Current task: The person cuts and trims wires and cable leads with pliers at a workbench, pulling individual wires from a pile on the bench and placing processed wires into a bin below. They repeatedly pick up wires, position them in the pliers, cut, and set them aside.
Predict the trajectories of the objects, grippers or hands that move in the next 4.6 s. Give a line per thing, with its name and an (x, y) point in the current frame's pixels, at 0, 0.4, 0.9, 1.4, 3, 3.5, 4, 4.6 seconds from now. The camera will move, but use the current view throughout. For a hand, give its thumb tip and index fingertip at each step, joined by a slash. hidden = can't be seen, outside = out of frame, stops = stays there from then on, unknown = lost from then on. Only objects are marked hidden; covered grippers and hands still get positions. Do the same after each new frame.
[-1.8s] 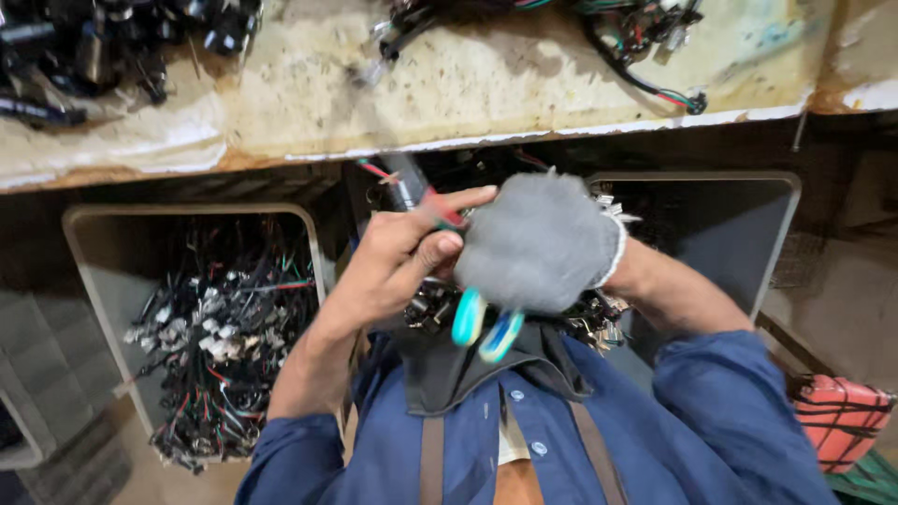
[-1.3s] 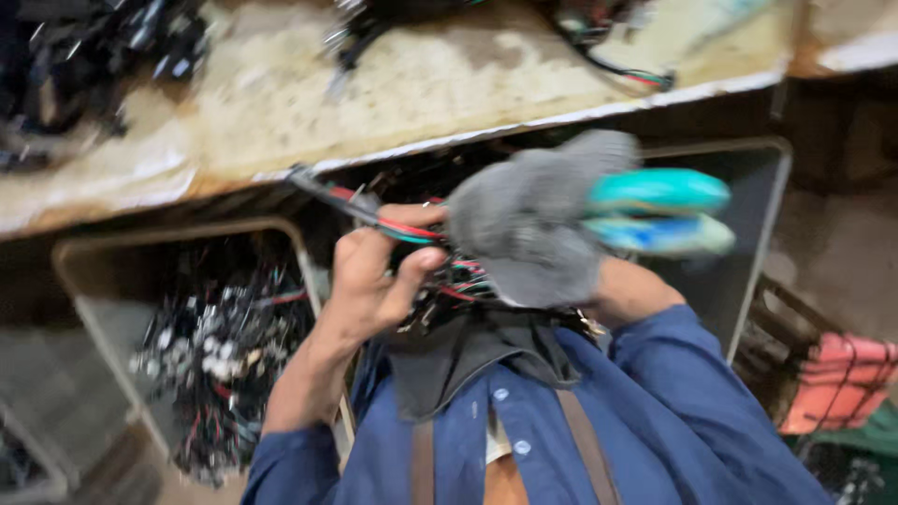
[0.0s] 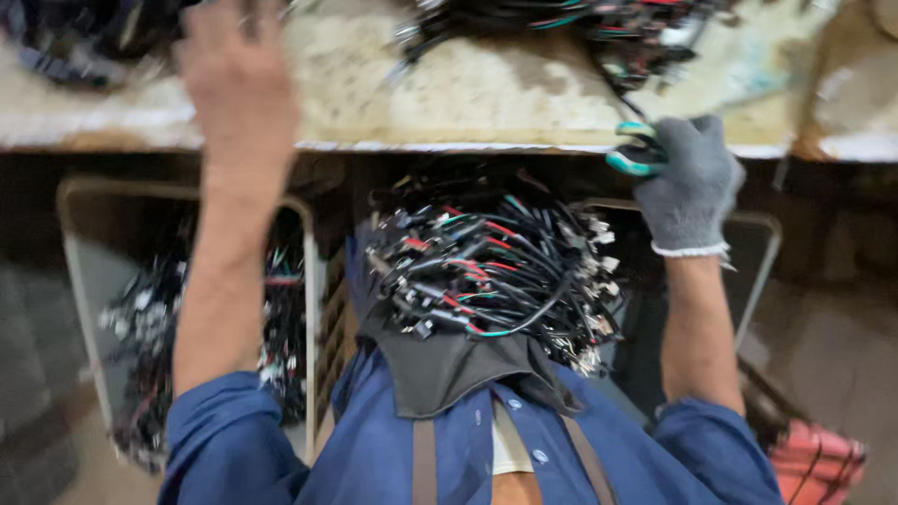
teal-handled pliers: (637, 149) (695, 138) (580, 43) (547, 134) (772, 257) (582, 138) (520, 131) (603, 223)
black ignition switch: hidden (280, 35) (423, 151) (436, 183) (471, 226) (459, 262) hidden hidden
black cable with red and green leads: hidden hidden hidden (479, 53) (412, 151) (579, 351) (548, 325) hidden
black cable with red and green leads: hidden hidden hidden hidden (460, 33) (460, 33) (460, 33) (483, 91)
left hand: (272, 61)/(270, 29) (304, 55)/(265, 26) (441, 165)/(434, 129) (455, 186)/(453, 163) (493, 234)/(499, 209) (463, 286)/(490, 236) outside (492, 230)/(492, 181)
right hand: (640, 149)/(668, 131) (689, 133)/(716, 112) (593, 29)/(590, 14) (567, 130)/(567, 96) (558, 225)/(566, 214) (558, 127)/(560, 116) (519, 139)/(536, 110) (524, 206)/(533, 199)

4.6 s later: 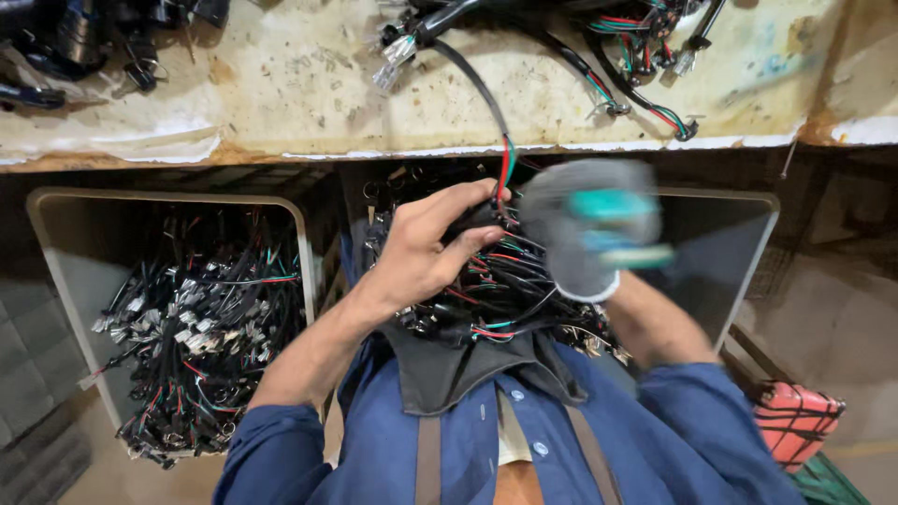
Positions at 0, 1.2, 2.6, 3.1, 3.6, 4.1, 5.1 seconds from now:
teal-handled pliers: (612, 229) (542, 145) (602, 188) (539, 247) (667, 224) (590, 81) (578, 158)
black cable with red and green leads: (480, 87) (537, 327) hidden hidden hidden hidden hidden
black ignition switch: hidden hidden (474, 230) (472, 231) (481, 237) (468, 254) hidden
black cable with red and green leads: hidden (522, 42) (462, 98) (450, 117) (457, 121) (444, 140) hidden
left hand: (495, 237)/(494, 188) (89, 19)/outside (492, 239)/(487, 194) (491, 243)/(495, 203) (499, 249)/(504, 219) (477, 272)/(481, 196) unknown
right hand: (529, 212)/(538, 203) (559, 132)/(567, 120) (516, 204)/(520, 195) (500, 239)/(507, 218) (531, 222)/(548, 200) (501, 135)/(523, 115) (576, 156)/(601, 134)

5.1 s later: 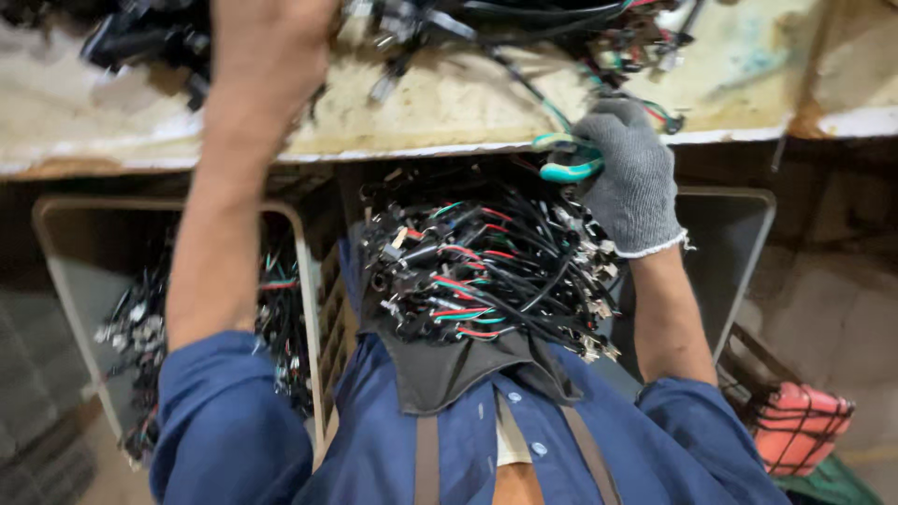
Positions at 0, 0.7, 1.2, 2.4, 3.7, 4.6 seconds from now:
teal-handled pliers: (570, 157) (536, 128) (578, 184) (637, 70) (608, 232) (552, 187)
black ignition switch: hidden (468, 207) (492, 213) hidden hidden hidden
black cable with red and green leads: hidden (531, 87) (445, 101) hidden hidden hidden
black ignition switch: hidden hidden hidden (287, 102) (458, 223) (466, 224)
black cable with red and green leads: hidden hidden hidden hidden (473, 106) (393, 173)
right hand: (569, 155)/(592, 133) (539, 140)/(538, 106) (527, 204)/(537, 183) (663, 75)/(665, 43) (525, 220)/(542, 200) (497, 230)/(513, 192)

